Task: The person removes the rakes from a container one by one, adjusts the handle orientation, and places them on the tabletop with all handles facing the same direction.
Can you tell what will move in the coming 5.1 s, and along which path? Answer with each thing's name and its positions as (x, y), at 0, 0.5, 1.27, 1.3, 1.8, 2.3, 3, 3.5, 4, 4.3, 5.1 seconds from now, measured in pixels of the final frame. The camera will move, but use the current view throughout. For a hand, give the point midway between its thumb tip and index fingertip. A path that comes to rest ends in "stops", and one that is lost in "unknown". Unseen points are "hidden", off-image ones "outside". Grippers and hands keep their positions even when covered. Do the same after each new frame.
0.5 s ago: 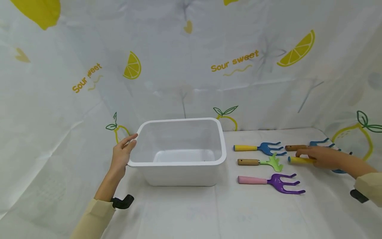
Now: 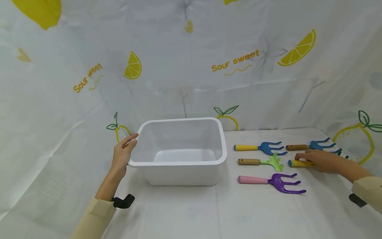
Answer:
right hand: (309, 166) (305, 168) (305, 162) (304, 161) (284, 146) (258, 130) (219, 126) (192, 124) (176, 131) (171, 139) (171, 150)

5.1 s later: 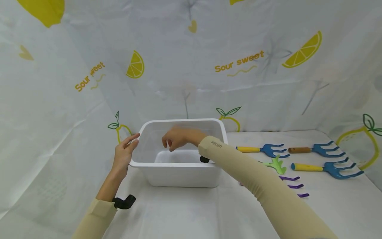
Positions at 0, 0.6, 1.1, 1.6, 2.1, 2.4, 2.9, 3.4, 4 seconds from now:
pale blue plastic rake: hidden hidden hidden hidden hidden hidden (185, 161) (181, 158) (182, 149)
right hand: (173, 150) (175, 158) (175, 164) (175, 170) (177, 177) (176, 175) (174, 170) (173, 161) (173, 151)

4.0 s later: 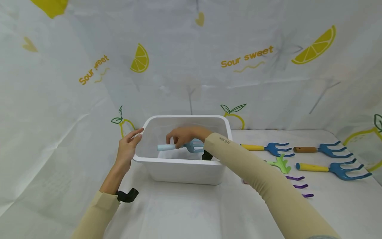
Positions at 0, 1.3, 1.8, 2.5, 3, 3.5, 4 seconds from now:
pale blue plastic rake: (185, 146) (203, 130) (225, 133) (276, 138) (316, 154) (340, 173) (354, 187)
right hand: (176, 147) (193, 131) (215, 134) (263, 140) (301, 155) (325, 173) (341, 184)

